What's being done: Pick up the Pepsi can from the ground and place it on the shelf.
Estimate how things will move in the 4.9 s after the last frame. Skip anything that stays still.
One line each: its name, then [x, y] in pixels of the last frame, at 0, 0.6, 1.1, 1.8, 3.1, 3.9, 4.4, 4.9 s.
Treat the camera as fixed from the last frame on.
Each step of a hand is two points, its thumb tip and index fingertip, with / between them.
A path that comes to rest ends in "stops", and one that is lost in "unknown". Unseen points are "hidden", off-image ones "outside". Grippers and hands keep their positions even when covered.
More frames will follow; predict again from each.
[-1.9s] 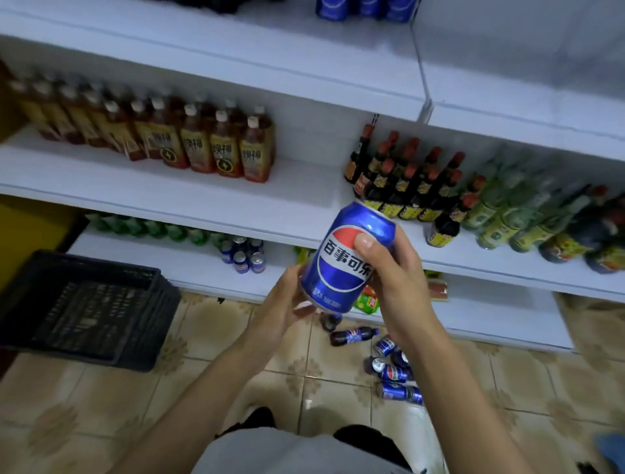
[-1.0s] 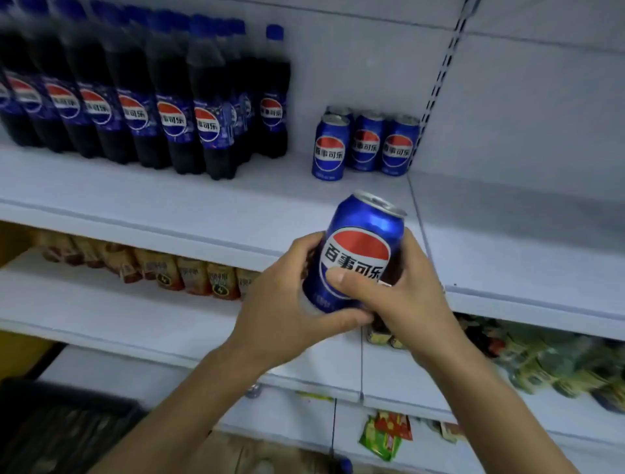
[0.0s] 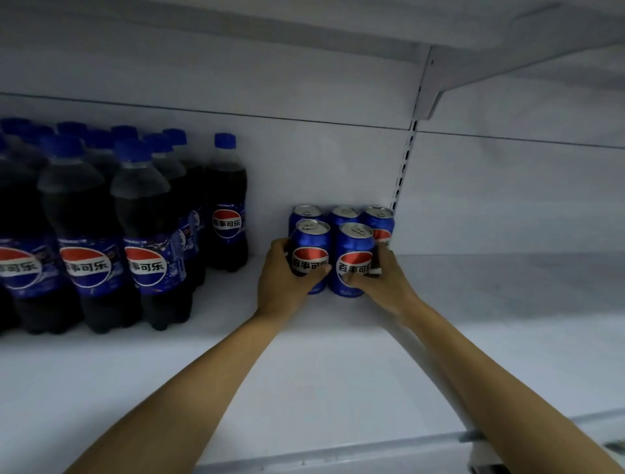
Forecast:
left hand: [330, 267]/[300, 241] [327, 269]/[299, 244] [335, 272]/[269, 237] outside outside outside outside unknown
right hand: [341, 281]/[352, 244] [339, 282]/[361, 247] [357, 292]/[387, 258] unknown

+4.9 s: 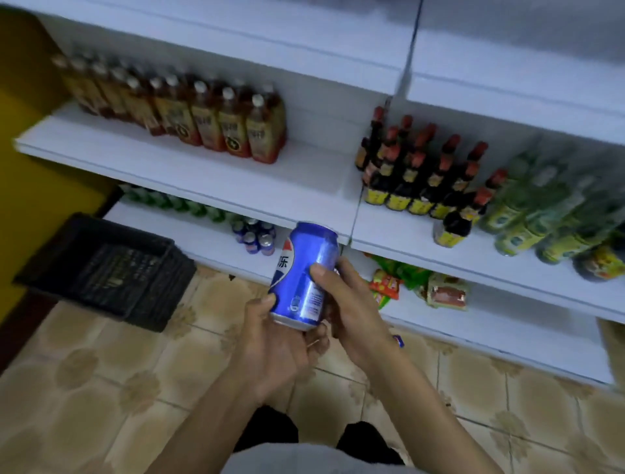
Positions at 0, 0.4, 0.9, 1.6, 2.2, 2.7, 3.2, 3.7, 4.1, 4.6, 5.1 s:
blue Pepsi can: [304, 275] [131, 174] outside outside outside stops
left hand: [289, 306]/[326, 296] [139, 222]/[121, 167] [201, 74]/outside outside outside outside [304, 164]/[326, 146] [434, 360]/[443, 340] [423, 399]/[423, 389] [382, 392]/[378, 383] [387, 396]/[383, 389]
right hand: [307, 271]/[307, 261] [152, 179]/[174, 189] [129, 37]/outside outside outside outside [396, 253]/[432, 257] outside/[492, 466] [483, 445]/[470, 451] [407, 407]/[401, 418] [393, 392]/[392, 399]

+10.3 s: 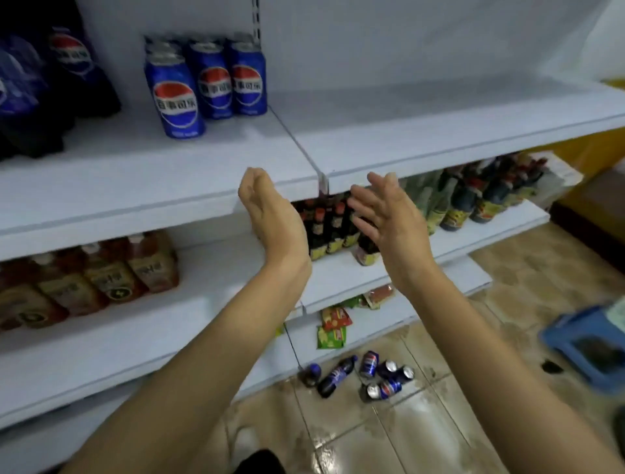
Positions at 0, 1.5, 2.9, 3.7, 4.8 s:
blue Pepsi can: [370, 392] [374, 392] [621, 294] [294, 55] [216, 84]
left hand: [256, 176]/[248, 169] [380, 404]/[372, 380] [527, 276]/[501, 278] [310, 103]/[258, 65] [201, 104]/[166, 73]
right hand: [386, 175]/[366, 175] [385, 400]/[376, 407] [621, 289]/[557, 282] [314, 69]/[309, 55] [208, 113]/[216, 63]

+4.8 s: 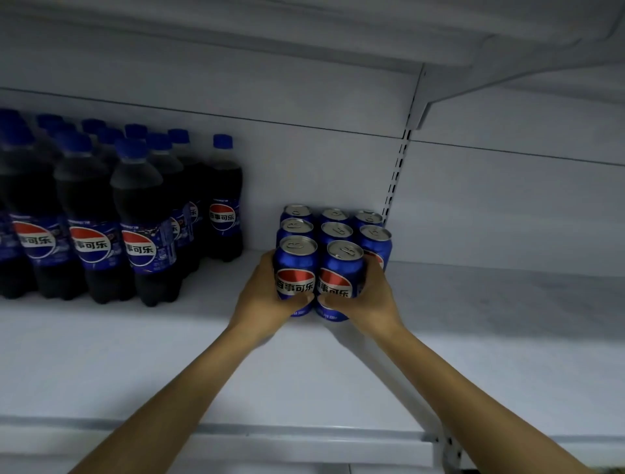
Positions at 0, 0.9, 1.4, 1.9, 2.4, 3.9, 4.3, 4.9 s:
left hand: [317, 298]/[293, 253] [312, 302]/[290, 254] [341, 339]/[283, 286] outside outside outside outside unknown
right hand: [320, 299]/[345, 256] [331, 304]/[341, 260] [402, 383]/[422, 325] outside outside outside outside outside

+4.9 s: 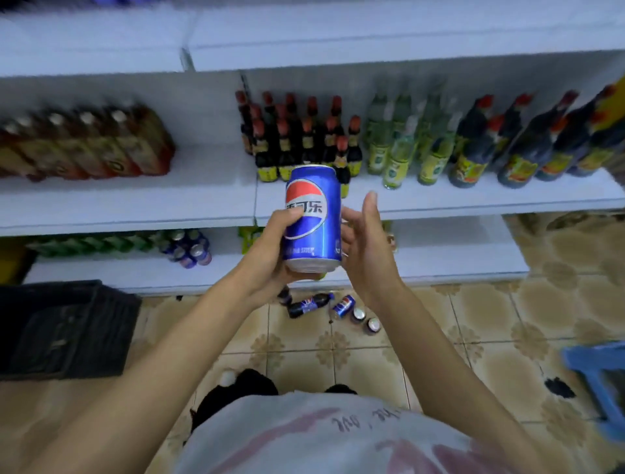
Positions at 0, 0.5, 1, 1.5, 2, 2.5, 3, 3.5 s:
blue Pepsi can: [312, 218] outside outside outside outside outside outside outside
left hand: [310, 216]/[327, 222] outside/[44, 154] outside outside outside outside outside outside
right hand: [361, 194]/[324, 208] outside outside outside outside outside outside outside

